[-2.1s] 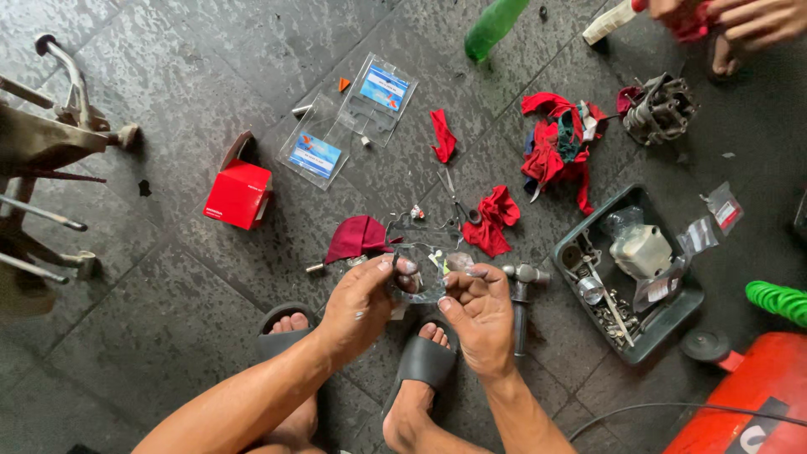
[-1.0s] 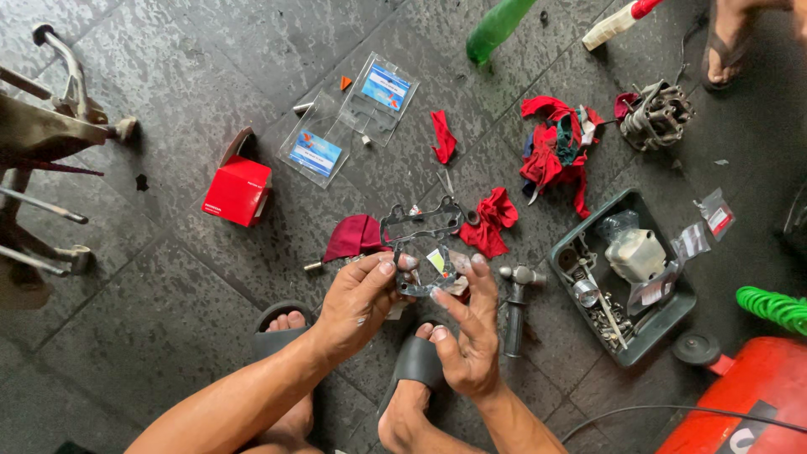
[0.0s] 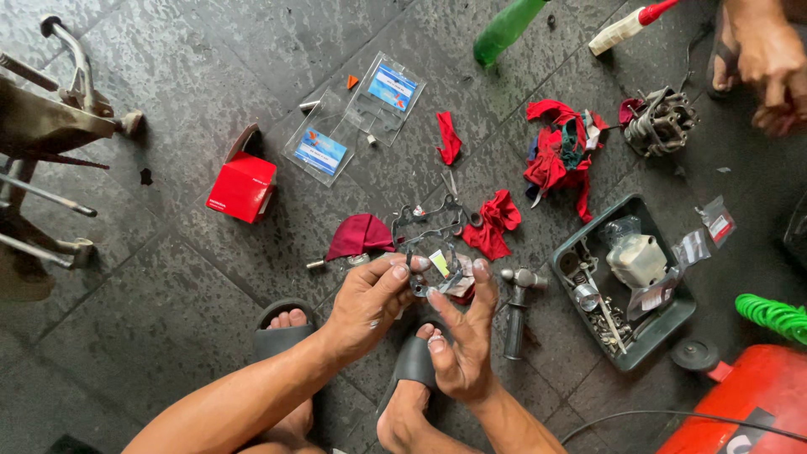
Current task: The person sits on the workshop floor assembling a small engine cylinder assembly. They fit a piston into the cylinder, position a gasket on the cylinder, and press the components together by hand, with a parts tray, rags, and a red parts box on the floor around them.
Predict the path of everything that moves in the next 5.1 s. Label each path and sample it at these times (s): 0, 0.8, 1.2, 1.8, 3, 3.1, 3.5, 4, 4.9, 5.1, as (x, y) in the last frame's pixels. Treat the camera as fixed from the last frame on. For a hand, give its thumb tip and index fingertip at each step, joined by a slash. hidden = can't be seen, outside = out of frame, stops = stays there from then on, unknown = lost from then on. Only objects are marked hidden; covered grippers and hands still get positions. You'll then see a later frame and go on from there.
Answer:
metal cylinder gasket: (429, 246) (431, 260) (424, 259) (415, 264) (401, 267) (400, 267) (405, 263) (415, 269) (374, 254) (365, 241)
left hand: (400, 267)/(421, 264) (410, 281)/(432, 273) (416, 291)/(427, 282) (396, 287)/(407, 284) (375, 252)/(408, 260) (374, 250)/(400, 264) (374, 256)/(394, 269) (383, 267)/(395, 286) (351, 250)/(364, 266) (336, 244)/(351, 257)
right hand: (439, 335)/(434, 292) (416, 331)/(425, 266) (419, 325)/(430, 256) (449, 309)/(451, 253) (426, 315)/(430, 276) (422, 320)/(426, 285) (437, 314)/(441, 301) (454, 285)/(434, 299) (458, 261)/(477, 240) (441, 254)/(451, 238)

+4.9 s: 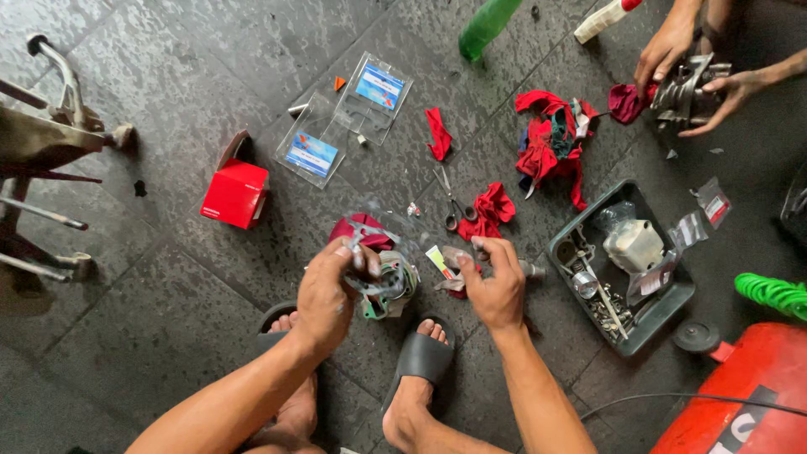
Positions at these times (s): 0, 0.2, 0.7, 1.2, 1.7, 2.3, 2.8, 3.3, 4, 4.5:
metal cylinder gasket: (369, 252) (359, 240) (335, 243) (387, 241) (412, 266) (414, 287) (392, 246) (383, 243) (386, 277) (398, 284)
small crumpled sealant tube: (414, 209) (414, 209) (414, 205) (415, 256) (428, 294) (432, 308) (435, 287) (441, 262) (426, 186) (426, 186)
left hand: (346, 249)/(360, 265) (331, 245)/(346, 257) (313, 253)/(328, 263) (397, 271)/(394, 261) (413, 306)/(412, 287) (416, 315)/(415, 300) (400, 279)/(402, 267) (379, 263)/(385, 252) (356, 244)/(378, 263) (374, 252)/(392, 278)
right hand: (454, 255)/(471, 234) (437, 249)/(447, 233) (389, 187)/(399, 173) (413, 257)/(415, 234) (435, 302)/(427, 286) (438, 309)/(427, 296) (446, 296)/(439, 282) (440, 263)/(438, 255) (456, 266)/(442, 231) (448, 285)/(410, 248)

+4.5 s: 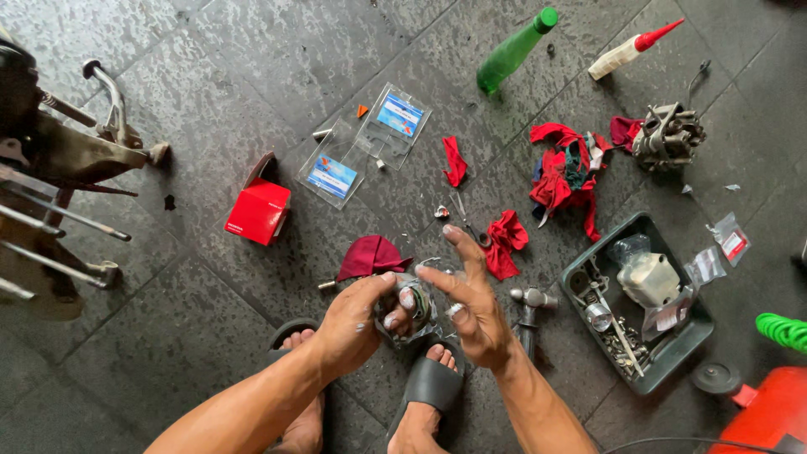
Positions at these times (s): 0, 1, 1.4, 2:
metal cylinder gasket: (410, 306) (409, 302) (396, 295) (395, 293)
left hand: (388, 274)/(405, 300) (380, 269)/(394, 297) (369, 260)/(382, 289) (364, 258)/(378, 289)
right hand: (461, 310)/(424, 271) (468, 335)/(441, 280) (459, 353)/(433, 302) (430, 330)/(438, 305)

